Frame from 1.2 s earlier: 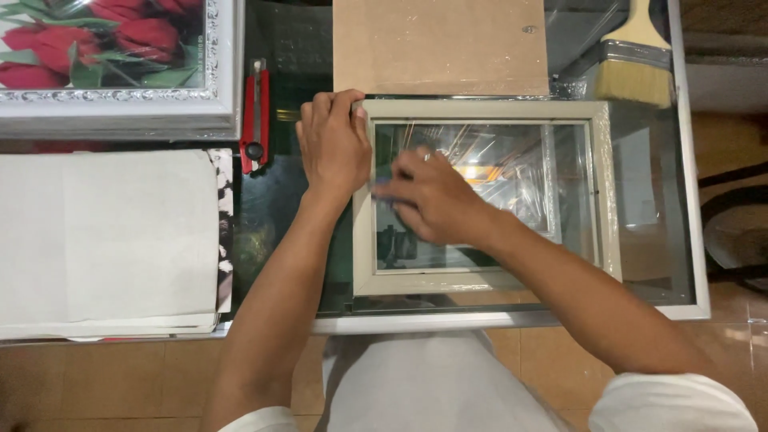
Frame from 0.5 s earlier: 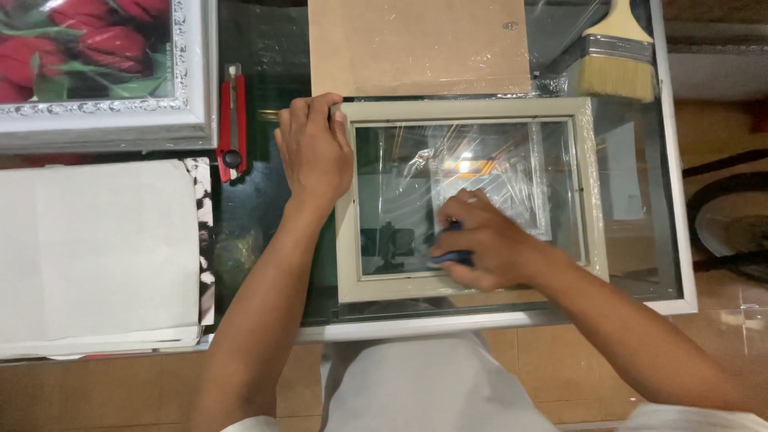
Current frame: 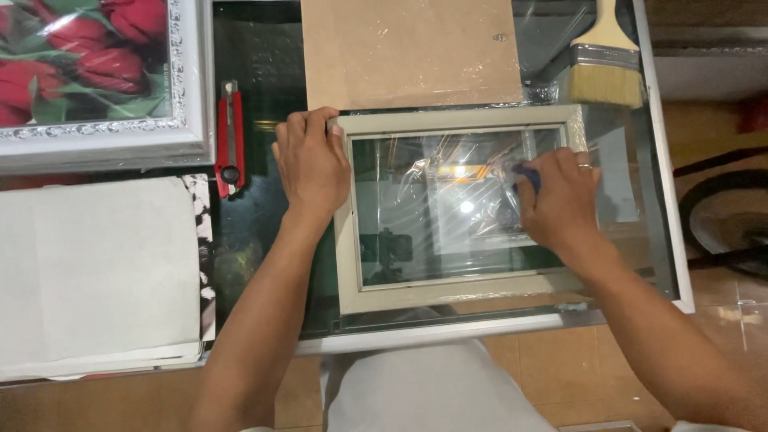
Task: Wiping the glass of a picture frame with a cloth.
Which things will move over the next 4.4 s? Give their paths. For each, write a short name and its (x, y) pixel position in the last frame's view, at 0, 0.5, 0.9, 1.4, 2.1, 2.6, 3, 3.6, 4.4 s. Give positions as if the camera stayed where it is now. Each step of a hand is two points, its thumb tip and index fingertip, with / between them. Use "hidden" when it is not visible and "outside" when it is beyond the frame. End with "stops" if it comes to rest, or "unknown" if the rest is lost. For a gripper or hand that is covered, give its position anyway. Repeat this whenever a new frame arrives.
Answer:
blue cloth: (528, 179) (410, 162) (548, 127) (541, 252) (541, 179) (472, 161) (394, 167) (547, 153) (379, 166)
right hand: (517, 181)/(527, 171) (405, 171)/(408, 160) (532, 141)/(556, 135) (558, 276)/(539, 249) (534, 187)/(542, 174) (468, 176)/(471, 153) (393, 193)/(390, 164) (531, 162)/(543, 137) (380, 186)/(374, 153)

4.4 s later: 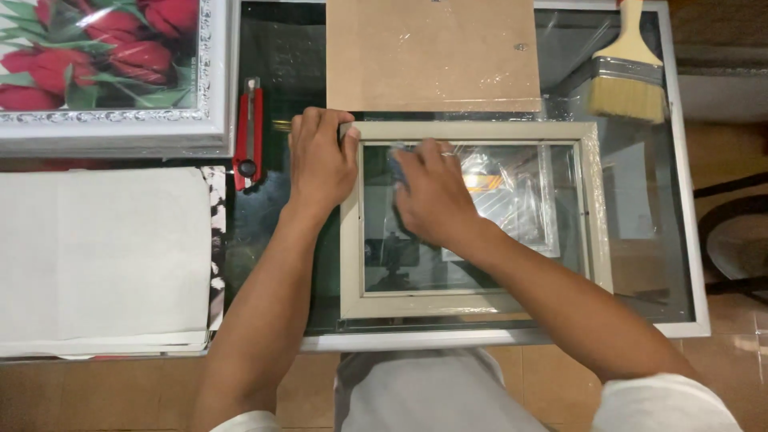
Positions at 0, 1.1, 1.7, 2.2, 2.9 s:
blue cloth: (397, 167) (375, 190) (456, 189) (396, 202) hidden
left hand: (355, 134)/(351, 123) (358, 129)/(354, 123) (462, 195)/(423, 145) (399, 195)/(401, 181) (420, 164)/(412, 163)
right hand: (398, 187)/(393, 153) (388, 205)/(371, 189) (449, 187)/(463, 168) (505, 189)/(497, 166) (595, 136)/(591, 118)

